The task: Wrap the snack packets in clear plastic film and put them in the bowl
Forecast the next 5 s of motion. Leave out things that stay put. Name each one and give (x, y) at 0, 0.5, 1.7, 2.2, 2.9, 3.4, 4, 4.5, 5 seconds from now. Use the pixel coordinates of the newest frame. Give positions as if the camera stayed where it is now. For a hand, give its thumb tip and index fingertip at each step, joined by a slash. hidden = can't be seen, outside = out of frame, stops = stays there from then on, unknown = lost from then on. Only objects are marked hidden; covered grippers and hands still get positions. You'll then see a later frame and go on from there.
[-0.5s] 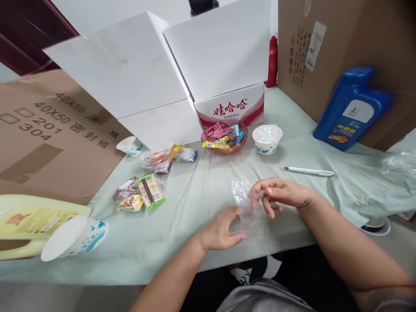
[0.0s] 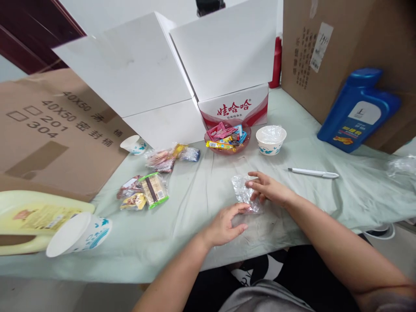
clear plastic film sheet: (246, 194) (241, 195) (238, 196) (233, 193) (227, 191) (225, 200) (236, 172) (268, 140) (273, 141)
left hand: (246, 227)/(251, 207) (246, 228)/(252, 216) (234, 207)/(230, 189) (230, 201)/(234, 196) (223, 199)/(225, 192) (221, 197)/(223, 194) (221, 196)/(222, 193) (221, 198)/(222, 194) (222, 200)/(223, 194)
right hand: (248, 183)/(246, 174) (243, 198)/(237, 191) (246, 194)/(243, 190) (240, 189)/(236, 188) (235, 210)/(228, 196) (233, 222)/(225, 201) (250, 174)/(239, 175) (259, 144)/(264, 145) (296, 172)/(290, 169)

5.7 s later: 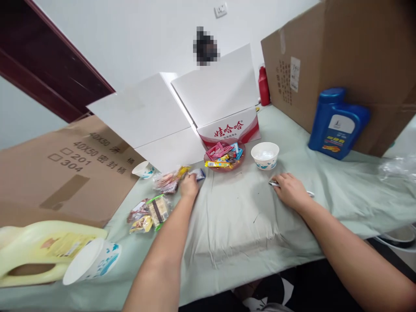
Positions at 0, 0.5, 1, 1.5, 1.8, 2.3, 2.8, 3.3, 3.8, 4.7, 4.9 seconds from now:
blue snack packet: (198, 175) (237, 207) (236, 207) (238, 208) (238, 207) (236, 206) (238, 206) (238, 206) (238, 206) (233, 205) (223, 165)
clear plastic film sheet: (198, 174) (236, 206) (235, 206) (237, 206) (241, 202) (238, 202) (236, 201) (231, 207) (234, 224) (234, 222) (232, 212)
white utility knife: (292, 189) (271, 190) (280, 198) (287, 193) stops
left hand: (195, 179)/(197, 177) (233, 215)/(235, 203) (230, 214)/(223, 198) (230, 213)/(230, 205) (220, 209)/(218, 202) (219, 218)/(223, 217) (217, 207)/(218, 196) (216, 227)/(222, 227) (219, 219)/(222, 219) (225, 212)/(230, 203) (223, 172)/(218, 165)
right hand: (276, 185)/(272, 182) (260, 193)/(253, 191) (258, 197)/(250, 194) (246, 205)/(240, 197) (262, 186)/(260, 183) (246, 220)/(244, 216) (252, 200)/(250, 190) (245, 214)/(237, 197) (253, 209)/(253, 205) (252, 219)/(250, 199) (252, 217)/(249, 198)

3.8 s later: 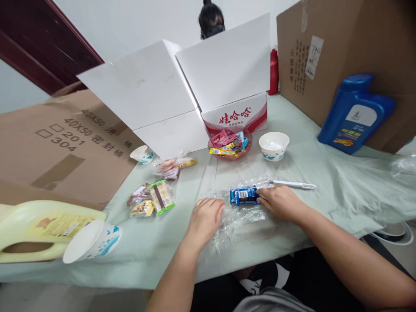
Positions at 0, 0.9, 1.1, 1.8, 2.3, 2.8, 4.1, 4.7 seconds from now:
blue snack packet: (244, 196) (238, 193) (230, 153) (244, 141) stops
clear plastic film sheet: (239, 212) (239, 210) (237, 201) (238, 206) (234, 200) (233, 202) (231, 200) (230, 203)
left hand: (225, 206)/(227, 207) (230, 200)/(236, 191) (230, 160)/(225, 151) (226, 201)/(228, 195) (209, 238)/(210, 242) (200, 207)/(196, 201) (199, 225)/(190, 191) (195, 213)/(189, 192)
right hand: (259, 198)/(258, 195) (257, 208)/(255, 188) (257, 206)/(254, 188) (263, 225)/(255, 196) (276, 218)/(271, 217) (266, 187)/(263, 189) (271, 215)/(263, 192) (270, 212)/(262, 200)

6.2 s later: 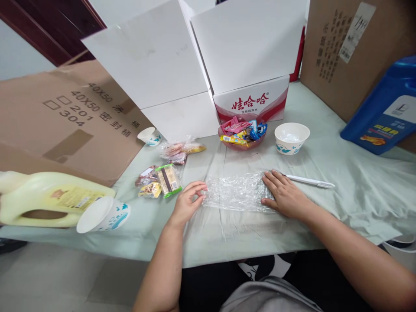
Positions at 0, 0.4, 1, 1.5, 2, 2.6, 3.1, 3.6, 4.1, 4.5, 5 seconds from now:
clear plastic film sheet: (236, 192) (235, 193) (237, 194) (235, 194) (238, 191) (236, 188) (240, 186) (243, 190) (243, 187) (240, 186) (247, 190)
left hand: (204, 194)/(206, 188) (203, 188)/(199, 181) (212, 183)/(209, 182) (208, 177)/(209, 174) (213, 178)/(215, 178) (206, 177)/(208, 174) (213, 213)/(213, 205) (210, 188)/(209, 187) (207, 181)/(204, 179) (222, 190)/(223, 180) (249, 218)/(254, 201)
right hand: (261, 199)/(262, 178) (261, 199)/(261, 178) (262, 199)/(261, 178) (262, 199)/(262, 178) (263, 196)/(263, 177) (266, 192)/(262, 183) (271, 197)/(269, 200) (279, 184)/(276, 186) (280, 180)/(280, 176) (262, 210)/(257, 188) (277, 209)/(273, 211)

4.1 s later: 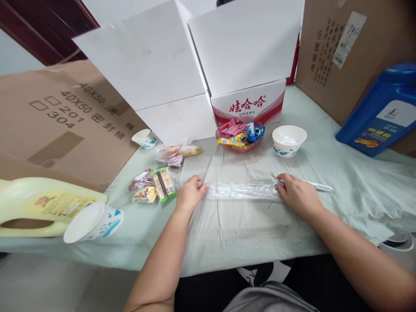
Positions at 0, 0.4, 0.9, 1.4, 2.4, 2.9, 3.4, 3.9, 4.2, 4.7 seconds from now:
clear plastic film sheet: (242, 191) (239, 189) (246, 193) (264, 208) (255, 198) (254, 193) (254, 194) (259, 191) (256, 192) (295, 127)
left hand: (205, 184)/(201, 183) (220, 194)/(221, 183) (248, 223)/(253, 205) (258, 241)/(255, 193) (249, 230)/(255, 202) (251, 228)/(252, 208) (248, 205)/(250, 186) (254, 214)/(259, 200) (247, 204)/(255, 201) (283, 132)/(284, 133)
right hand: (278, 183)/(278, 178) (262, 214)/(255, 191) (277, 213)/(273, 215) (271, 186)/(266, 184) (258, 192)/(252, 183) (261, 209)/(261, 213) (258, 185)/(261, 186) (265, 183)/(263, 183) (267, 187)/(264, 188) (265, 192)/(266, 190)

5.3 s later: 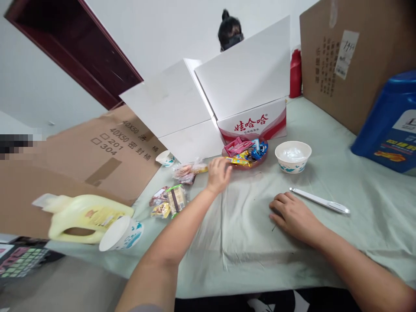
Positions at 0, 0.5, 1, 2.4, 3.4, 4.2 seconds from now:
golden yellow snack packet: (200, 168) (208, 169) (254, 202) (252, 209) (257, 194) (258, 192)
clear plastic film sheet: (199, 166) (207, 168) (253, 200) (253, 209) (252, 196) (259, 216)
white utility knife: (320, 201) (320, 201) (301, 192) (320, 198) stops
left hand: (230, 167)/(230, 161) (208, 172)/(209, 170) (247, 206)/(252, 199) (251, 210)/(244, 192) (238, 210)/(243, 211) (246, 202)/(251, 189)
right hand: (271, 214)/(271, 211) (270, 213)/(269, 209) (301, 198)/(300, 190) (265, 222)/(261, 198) (277, 201)/(277, 189) (273, 226)/(273, 189)

